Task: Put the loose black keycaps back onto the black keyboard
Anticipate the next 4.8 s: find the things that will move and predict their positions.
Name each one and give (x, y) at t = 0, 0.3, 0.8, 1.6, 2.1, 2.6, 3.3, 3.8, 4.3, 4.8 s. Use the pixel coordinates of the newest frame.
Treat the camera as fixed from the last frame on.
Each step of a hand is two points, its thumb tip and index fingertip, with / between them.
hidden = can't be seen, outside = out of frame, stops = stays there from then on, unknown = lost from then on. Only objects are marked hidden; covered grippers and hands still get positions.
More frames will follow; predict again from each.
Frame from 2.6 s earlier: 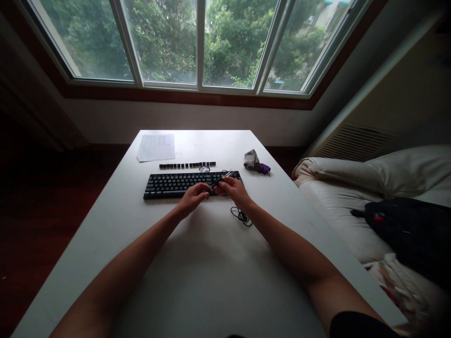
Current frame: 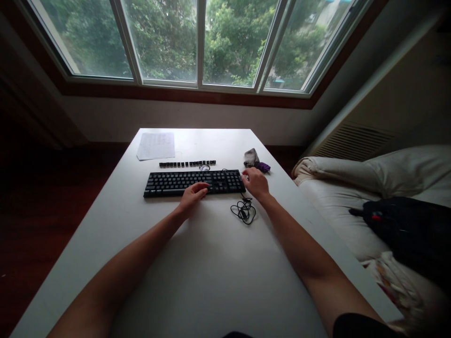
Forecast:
black keycap: (207, 187) (210, 188) (213, 189) (240, 171) (240, 171) (238, 171) (239, 171) (238, 171) (239, 171) hidden
right hand: (242, 177)/(243, 176) (215, 194)/(213, 190) (217, 194)/(215, 190) (240, 174)/(240, 174) (241, 174)/(239, 174) (239, 174)/(239, 173) (240, 171)/(238, 171) (238, 172)/(239, 171) (240, 173)/(237, 172) (233, 181)/(231, 175)

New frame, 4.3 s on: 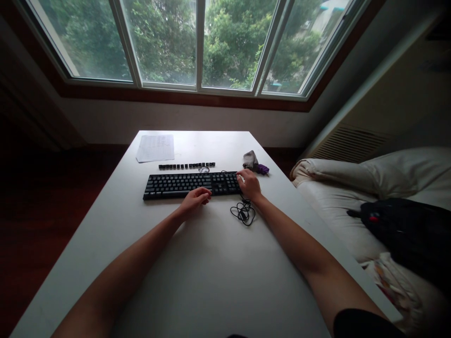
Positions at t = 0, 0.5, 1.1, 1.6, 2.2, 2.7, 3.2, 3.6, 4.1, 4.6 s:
black keycap: (161, 167) (161, 167) (161, 167) (161, 167) (161, 167) (161, 167) (157, 166) (150, 167) (149, 174) (148, 175)
left hand: (210, 195)/(212, 195) (210, 195)/(211, 195) (210, 195)/(211, 195) (209, 194)/(210, 194) (169, 170)/(172, 170) (148, 185)/(151, 179) (147, 185)/(149, 177) stops
right hand: (239, 175)/(236, 175) (232, 183)/(230, 177) (231, 183)/(229, 178) (231, 183)/(230, 178) (220, 167)/(218, 167) (171, 166)/(171, 165) (157, 164)/(156, 163) (152, 168)/(151, 167) (151, 173)/(149, 172) (150, 173)/(150, 173)

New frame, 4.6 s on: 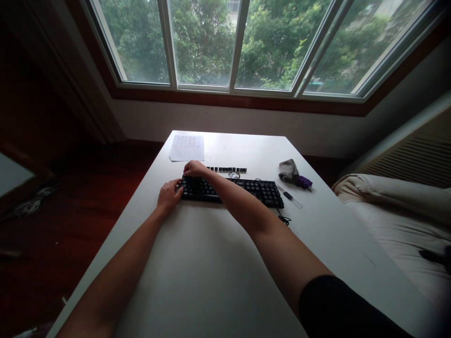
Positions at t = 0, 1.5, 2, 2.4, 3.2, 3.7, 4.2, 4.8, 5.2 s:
right hand: (186, 175)/(185, 174) (195, 167)/(194, 167) (194, 168)/(193, 165) (195, 167)/(194, 165) (194, 177)/(192, 176) (191, 174)/(194, 174) (194, 175)/(196, 175) (198, 169)/(198, 165) (197, 167)/(197, 165)

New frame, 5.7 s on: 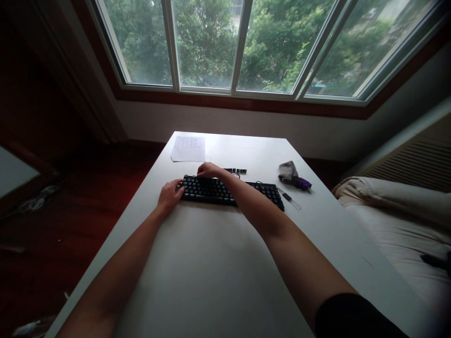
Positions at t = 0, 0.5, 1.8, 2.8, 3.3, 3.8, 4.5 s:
left hand: (183, 188)/(184, 181) (183, 188)/(184, 181) (183, 188)/(185, 181) (183, 188)/(184, 181) (183, 188)/(184, 181) (184, 188)/(185, 181) (207, 171)/(207, 167)
right hand: (198, 177)/(198, 177) (199, 176)/(198, 176) (197, 177)/(198, 177) (199, 176)/(199, 176) (197, 177)/(198, 176) (198, 176)/(200, 176) (228, 235)/(228, 236)

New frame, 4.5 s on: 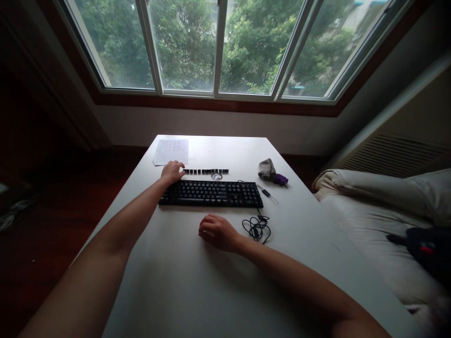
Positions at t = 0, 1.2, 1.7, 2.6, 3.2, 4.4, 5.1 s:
black keycap: (182, 171) (184, 179) (184, 181) (183, 181) hidden hidden hidden
left hand: (185, 173)/(185, 170) (186, 181)/(187, 181) (185, 180)/(187, 181) (187, 180)/(185, 180) (188, 173)/(188, 169) (190, 180)/(194, 179) (190, 181)/(194, 180)
right hand: (201, 234)/(201, 235) (214, 211)/(210, 202) stops

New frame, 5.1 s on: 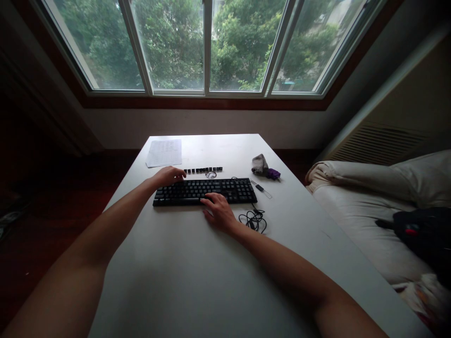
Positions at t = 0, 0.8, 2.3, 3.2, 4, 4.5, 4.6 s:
black keycap: (185, 171) (185, 171) (185, 171) (185, 171) (185, 179) stops

